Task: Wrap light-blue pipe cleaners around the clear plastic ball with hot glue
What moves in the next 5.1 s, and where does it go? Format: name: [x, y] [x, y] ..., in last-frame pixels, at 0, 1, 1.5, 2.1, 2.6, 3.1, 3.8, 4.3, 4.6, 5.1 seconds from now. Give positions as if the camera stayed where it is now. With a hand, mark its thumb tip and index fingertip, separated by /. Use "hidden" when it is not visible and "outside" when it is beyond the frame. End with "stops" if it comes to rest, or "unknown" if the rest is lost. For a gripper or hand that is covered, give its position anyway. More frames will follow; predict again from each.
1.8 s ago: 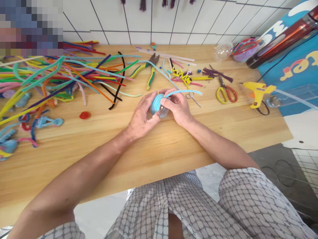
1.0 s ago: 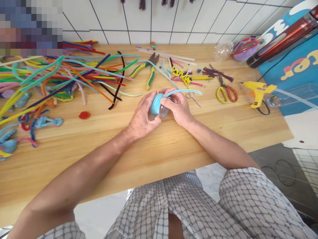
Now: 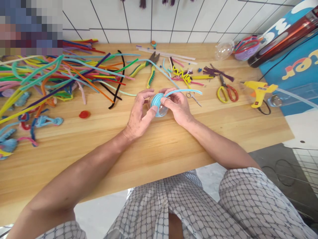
left hand: [158, 108]/[156, 96] [163, 115]/[160, 91] [161, 111]/[161, 93] [159, 111]/[160, 93] [165, 115]/[160, 92] [159, 108]/[161, 93] [164, 111]/[163, 94] [165, 112]/[163, 93] [164, 113]/[162, 92] [158, 110]/[160, 91]

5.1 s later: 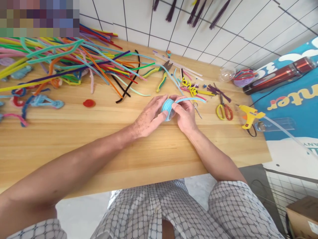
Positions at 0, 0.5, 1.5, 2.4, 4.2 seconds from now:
right hand: [171, 104]/[175, 104] [170, 104]/[175, 104] [172, 104]/[174, 104] [170, 107]/[170, 100] [249, 119]/[254, 119]

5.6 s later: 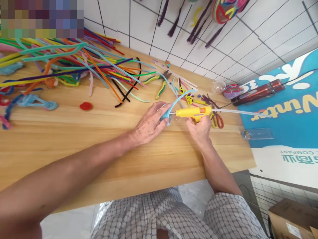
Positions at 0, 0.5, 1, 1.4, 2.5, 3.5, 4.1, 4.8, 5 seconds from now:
yellow hot glue gun: [195, 113] [197, 114] [198, 115] [197, 115] [197, 115] [197, 116] [199, 116] [204, 111] [235, 105]
right hand: [187, 118]/[191, 117] [189, 119]/[192, 119] [190, 120]/[192, 119] [190, 120]/[193, 120] [191, 120]/[193, 121] [191, 120]/[194, 121] [194, 120]/[198, 123] [192, 115]/[196, 115] [223, 109]/[224, 109]

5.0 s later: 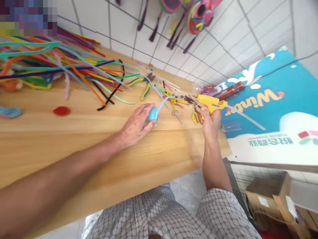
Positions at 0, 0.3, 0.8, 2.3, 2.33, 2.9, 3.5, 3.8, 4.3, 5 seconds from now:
yellow hot glue gun: [211, 103] [223, 115] [217, 119] stops
right hand: [203, 107]/[204, 107] [218, 117]/[219, 116] [211, 124]/[216, 123] [161, 115]/[158, 110] [161, 115]/[158, 110] [160, 118]/[155, 109] [159, 119]/[154, 108] [158, 121]/[155, 108] [155, 123]/[151, 109] [155, 123]/[152, 109]

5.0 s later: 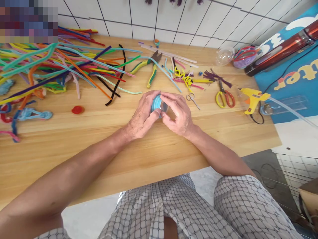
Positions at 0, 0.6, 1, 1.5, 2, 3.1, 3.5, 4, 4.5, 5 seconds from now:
left hand: [160, 111]/[162, 93] [157, 111]/[163, 93] [160, 110]/[163, 94] [158, 105]/[162, 94] [154, 103]/[162, 93] [158, 103]/[162, 93] stops

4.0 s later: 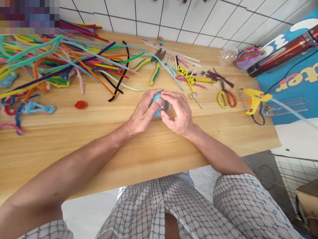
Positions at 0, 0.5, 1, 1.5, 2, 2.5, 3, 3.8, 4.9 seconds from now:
left hand: [161, 101]/[165, 92] [161, 102]/[165, 92] [161, 102]/[164, 92] [160, 102]/[164, 92] [160, 102]/[163, 92] [154, 98]/[163, 92] [159, 98]/[164, 92] [164, 103]/[164, 90] [160, 100]/[165, 88]

